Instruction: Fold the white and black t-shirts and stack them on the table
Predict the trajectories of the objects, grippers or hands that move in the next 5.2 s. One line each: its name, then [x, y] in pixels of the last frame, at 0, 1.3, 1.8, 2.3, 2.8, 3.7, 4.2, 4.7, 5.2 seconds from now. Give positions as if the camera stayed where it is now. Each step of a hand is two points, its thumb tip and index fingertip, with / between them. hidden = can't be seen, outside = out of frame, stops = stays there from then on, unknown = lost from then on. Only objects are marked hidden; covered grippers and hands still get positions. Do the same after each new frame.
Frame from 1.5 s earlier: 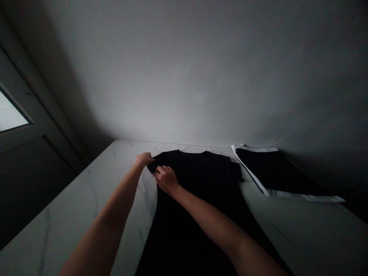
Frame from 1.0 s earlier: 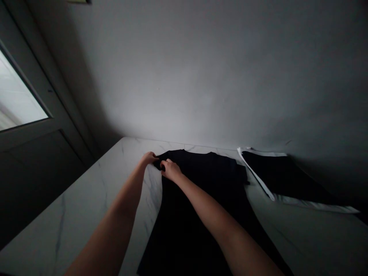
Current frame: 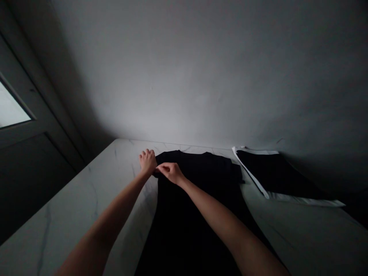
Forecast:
black t-shirt: [195, 211] [193, 196] [196, 190] [195, 193] [195, 194] [195, 195] [198, 201] [199, 204] [204, 207]
left hand: [154, 160]/[154, 156] [224, 164]/[226, 160] [229, 165]/[226, 158] [233, 167]/[228, 158] [234, 167]/[230, 159] [229, 166]/[227, 158] [216, 158]/[213, 151] [184, 158]/[180, 151] [189, 189]/[190, 176]
right hand: [160, 167]/[155, 167] [246, 164]/[238, 161] [237, 164]/[230, 161] [247, 162]/[241, 163] [239, 175]/[242, 182] [229, 164]/[226, 159] [224, 162]/[221, 156] [211, 159]/[212, 155] [198, 197]/[198, 182]

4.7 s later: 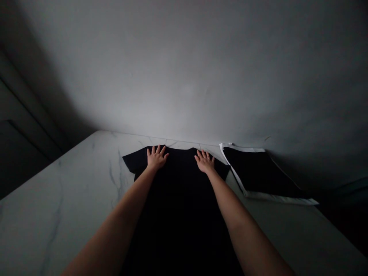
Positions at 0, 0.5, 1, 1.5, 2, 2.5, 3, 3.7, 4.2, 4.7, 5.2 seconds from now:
black t-shirt: [177, 201] [178, 206] [178, 206] [178, 206] [175, 207] [184, 208] [189, 206] [185, 203] [187, 197] [187, 196] [190, 204]
left hand: [168, 154]/[165, 146] [168, 185]/[171, 172] [136, 240]/[144, 214] [127, 239]/[128, 217] [119, 247]/[120, 247] [132, 260]/[144, 246] outside/[166, 260] [156, 150]/[160, 149] [164, 145]/[164, 145] [165, 147]/[166, 147] [168, 163]/[171, 157]
right hand: [196, 155]/[198, 150] [176, 194]/[178, 179] [209, 261]/[200, 232] [165, 173]/[161, 174] [139, 158]/[132, 157] [165, 150]/[163, 148] [174, 151]/[174, 150] [174, 150]/[174, 155] [176, 156]/[176, 156] [170, 157]/[173, 160] [171, 166]/[177, 168]

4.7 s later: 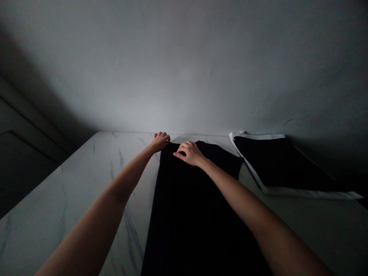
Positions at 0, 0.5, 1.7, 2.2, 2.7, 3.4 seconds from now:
black t-shirt: [194, 195] [198, 205] [198, 207] [197, 220] [187, 196] [189, 195]
left hand: [167, 143]/[169, 143] [172, 160]/[174, 154] [175, 178]/[177, 164] [173, 176]/[176, 165] [167, 155]/[167, 147] [170, 154]/[170, 144]
right hand: [173, 154]/[177, 156] [174, 164]/[181, 166] [146, 243]/[152, 206] [153, 239]/[150, 239] [162, 146]/[161, 146] [174, 160]/[177, 150]

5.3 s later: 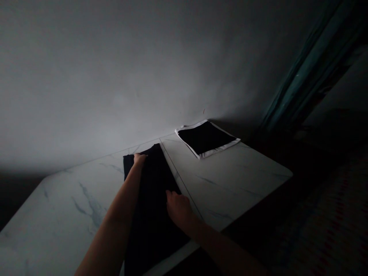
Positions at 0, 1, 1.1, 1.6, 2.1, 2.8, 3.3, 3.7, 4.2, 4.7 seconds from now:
right hand: [173, 201]/[167, 197] [179, 230]/[174, 231] [180, 233]/[176, 233] [197, 231]/[190, 231] [168, 189]/[168, 178] [165, 226]/[158, 206] [175, 245]/[166, 247] [157, 155]/[154, 153] [153, 153]/[155, 147] [150, 157]/[152, 150]

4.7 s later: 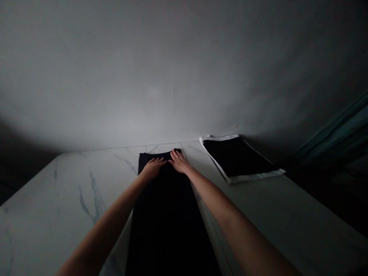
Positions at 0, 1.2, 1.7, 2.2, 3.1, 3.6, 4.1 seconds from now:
black t-shirt: [166, 203] [168, 226] [167, 219] [165, 211] [170, 227] stops
left hand: [156, 168]/[167, 161] [157, 183]/[161, 183] [162, 172]/[167, 165] [165, 173]/[167, 165] [161, 171]/[163, 165] outside/[165, 275] outside
right hand: [168, 161]/[170, 153] [169, 176]/[166, 174] [164, 184]/[162, 177] [170, 161]/[169, 154] [167, 217]/[172, 193] outside outside

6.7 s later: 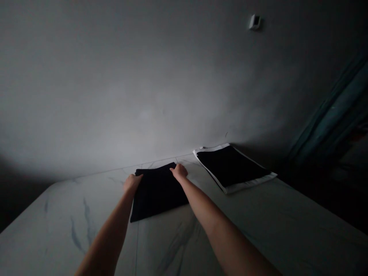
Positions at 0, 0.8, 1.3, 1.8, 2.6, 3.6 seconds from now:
black t-shirt: [159, 190] [192, 166] [229, 160] [223, 167] [221, 167] [227, 165]
left hand: [142, 175]/[137, 179] [178, 152]/[176, 155] [215, 143]/[212, 145] unknown
right hand: [171, 169]/[175, 168] [214, 150]/[214, 150] [240, 136]/[239, 137] [232, 151]/[234, 155] [229, 150]/[230, 150] [242, 161]/[245, 159]

